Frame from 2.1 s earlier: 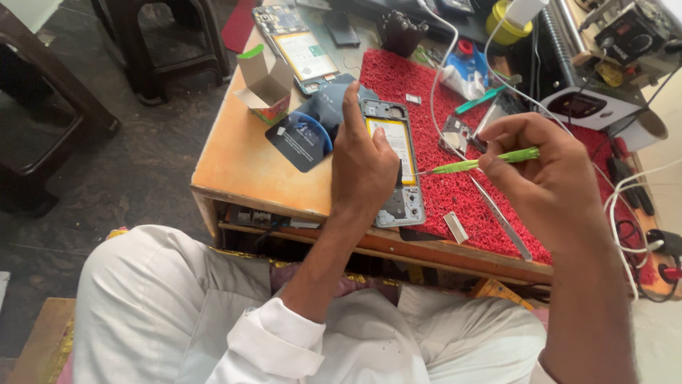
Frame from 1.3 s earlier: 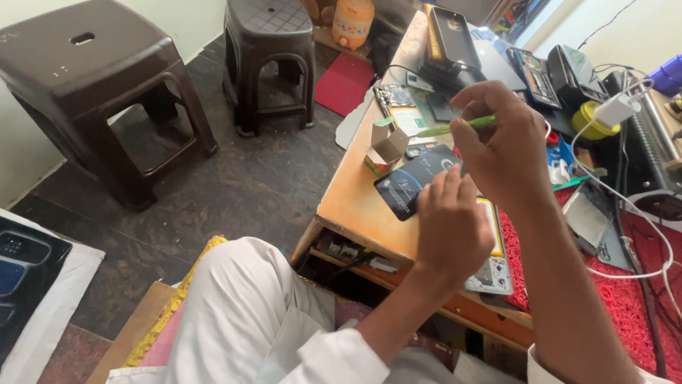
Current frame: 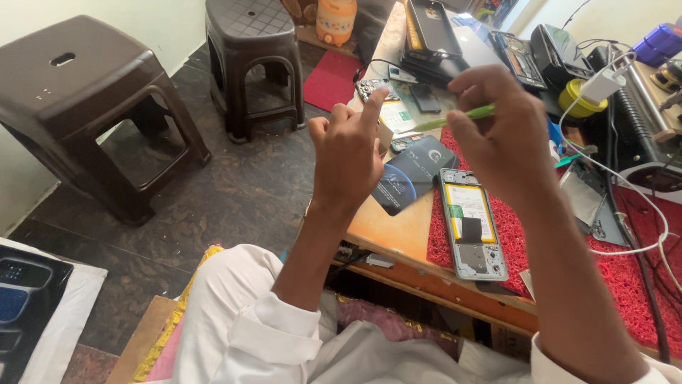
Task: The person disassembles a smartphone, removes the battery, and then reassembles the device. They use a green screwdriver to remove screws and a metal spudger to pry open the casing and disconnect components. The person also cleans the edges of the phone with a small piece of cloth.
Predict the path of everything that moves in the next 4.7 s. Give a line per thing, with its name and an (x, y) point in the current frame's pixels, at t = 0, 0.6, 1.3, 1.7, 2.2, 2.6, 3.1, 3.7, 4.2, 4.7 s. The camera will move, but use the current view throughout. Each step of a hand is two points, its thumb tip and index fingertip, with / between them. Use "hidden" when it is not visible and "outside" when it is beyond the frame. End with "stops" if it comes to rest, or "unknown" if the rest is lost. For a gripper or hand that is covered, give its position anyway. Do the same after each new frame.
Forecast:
green screwdriver: (445, 122) (549, 241) (538, 247) (527, 253) (520, 252) (525, 253) (534, 243) (531, 245) (539, 242) (539, 242)
left hand: (377, 141)/(383, 90) (492, 280)/(510, 209) (492, 280)/(507, 215) stops
right hand: (455, 114)/(457, 94) (548, 225)/(552, 202) (535, 223)/(539, 211) (523, 241)/(519, 226) (522, 241)/(552, 259) (533, 254)/(544, 250) (530, 250)/(534, 231) (531, 237)/(536, 221) (529, 241)/(531, 215) (544, 244)/(543, 223)

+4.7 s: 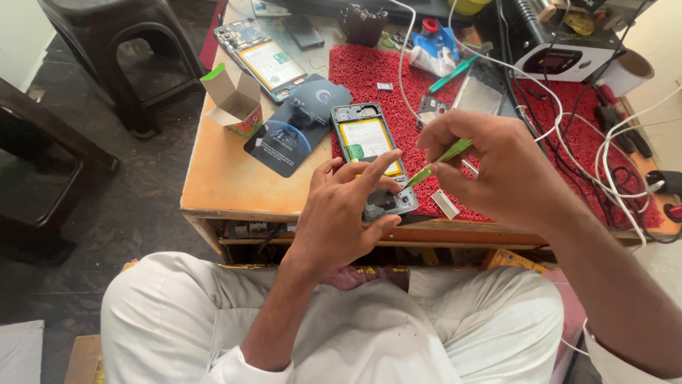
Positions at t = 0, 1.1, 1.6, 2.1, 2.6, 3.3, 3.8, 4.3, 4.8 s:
green screwdriver: (433, 167) (525, 154) (512, 157) stops
opened smartphone with yellow-edged battery: (370, 149) (383, 155) (383, 155) (385, 153) (384, 144) (371, 154) (374, 152) (373, 151) (370, 145)
grey phone mid-frame: (372, 158) (387, 163) (387, 163) (387, 162) (390, 151) (380, 159) (407, 114) (330, 59) (333, 65)
left hand: (400, 222)/(398, 149) (235, 77)/(251, 2) (371, 185)/(371, 115) (368, 155)/(371, 84) (374, 153)/(339, 91) (357, 150)/(325, 99) (334, 118)/(307, 91) (334, 123)/(309, 100) (329, 122)/(311, 103)
right hand: (438, 168)/(431, 146) (536, 156)/(544, 150) (514, 155)/(521, 150) (380, 215)/(419, 164) (406, 215)/(410, 130) (409, 217)/(400, 134) (430, 182)/(459, 104) (348, 100)/(356, 41) (407, 156)/(421, 114)

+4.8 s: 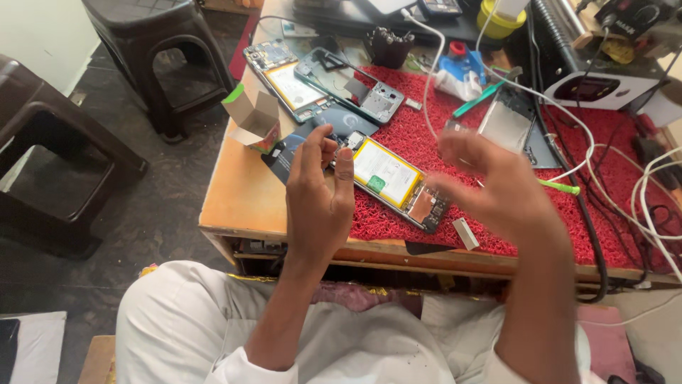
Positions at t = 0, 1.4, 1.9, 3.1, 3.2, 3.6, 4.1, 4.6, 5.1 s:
opened smartphone with yellow-edged battery: (386, 175) (402, 178) (425, 182) (405, 209) (400, 206) (391, 202) (383, 186) (383, 193) (383, 203)
left hand: (346, 148)/(329, 128) (363, 164)/(363, 128) (402, 186)/(420, 145) (402, 165)/(394, 152) (400, 166)/(385, 134) (397, 166)/(367, 123) (387, 161)/(371, 122) (392, 166)/(383, 127) (401, 174)/(399, 130)
right hand: (426, 182)/(442, 139) (444, 227)/(457, 155) (458, 215)/(489, 151) (423, 214)/(404, 193) (419, 212)/(402, 192) (414, 213)/(399, 193) (430, 210)/(423, 184) (428, 270)/(407, 254) (420, 288)/(392, 272)

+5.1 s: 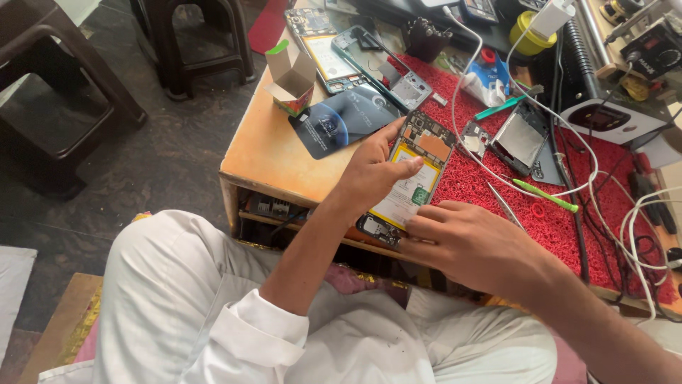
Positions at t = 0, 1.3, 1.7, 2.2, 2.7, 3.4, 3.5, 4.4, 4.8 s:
opened smartphone with yellow-edged battery: (409, 180) (408, 177) (406, 176) (405, 175) (404, 175) (405, 173) (405, 174) (425, 176) (425, 179)
left hand: (423, 161)/(427, 121) (419, 156)/(424, 133) (418, 154)/(423, 132) (417, 154)/(421, 132) (418, 153)/(421, 130) (418, 151)/(421, 127) (419, 151)/(421, 130) (413, 148)/(434, 142) (407, 140)/(431, 148)
right hand: (427, 267)/(402, 248) (422, 247)/(422, 238) (417, 244)/(421, 240) (416, 243)/(421, 240) (422, 247)/(434, 237) (427, 235)/(433, 226) (428, 235)/(435, 226) (445, 229)/(465, 210) (448, 240)/(468, 215)

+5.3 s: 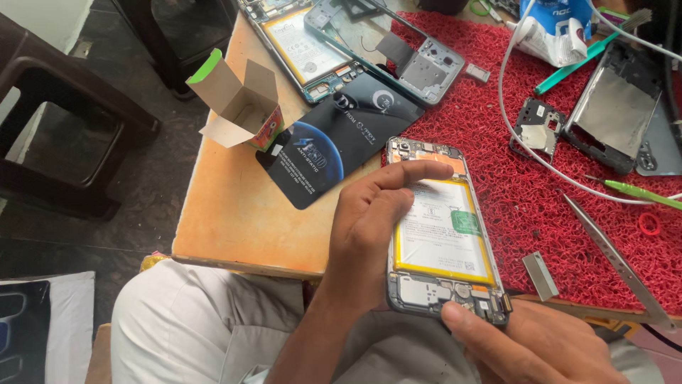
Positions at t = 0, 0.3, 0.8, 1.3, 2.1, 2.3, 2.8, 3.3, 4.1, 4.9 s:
opened smartphone with yellow-edged battery: (441, 227) (440, 229) (440, 231) (439, 226) (431, 219) (435, 223) (442, 242) stops
left hand: (407, 199)/(449, 175) (404, 203)/(447, 178) (407, 207)/(448, 176) (409, 204)/(447, 186) (421, 224)/(403, 126) (427, 226)/(396, 123) (414, 210)/(408, 139) (414, 202)/(430, 176) (412, 197)/(420, 138) (433, 220)/(443, 164)
right hand: (473, 343)/(465, 315) (457, 363)/(437, 340) (455, 341)/(483, 336) (497, 327)/(513, 307) (466, 323)/(496, 301) (472, 320)/(499, 293) (480, 322)/(493, 268) (482, 323)/(497, 264) (500, 302)/(504, 231) (469, 261)/(466, 214)

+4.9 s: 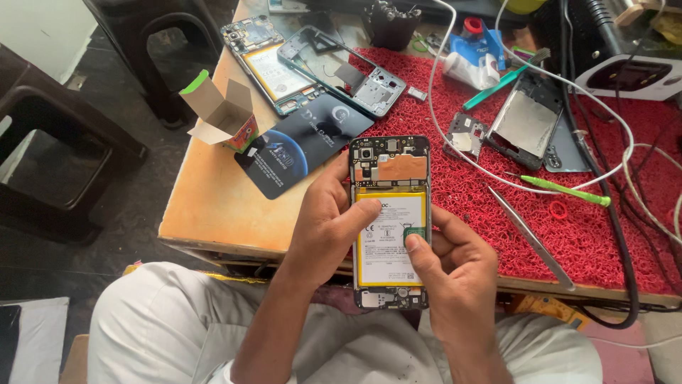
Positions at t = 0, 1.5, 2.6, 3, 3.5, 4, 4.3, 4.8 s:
opened smartphone with yellow-edged battery: (390, 224) (394, 264) (389, 283) (383, 280) (398, 265) (402, 260) (403, 256) (403, 247)
left hand: (380, 203)/(387, 161) (392, 228)/(400, 209) (381, 263)/(302, 205) (370, 245)/(313, 189) (302, 241)/(289, 163) (323, 206)/(294, 165) (327, 202)/(300, 165) (356, 206)/(332, 154)
right hand: (412, 240)/(411, 205) (421, 283)/(423, 238) (419, 294)/(415, 254) (419, 288)/(412, 245) (434, 277)/(423, 235) (436, 270)/(425, 230) (435, 264)/(424, 226) (437, 245)/(418, 217)

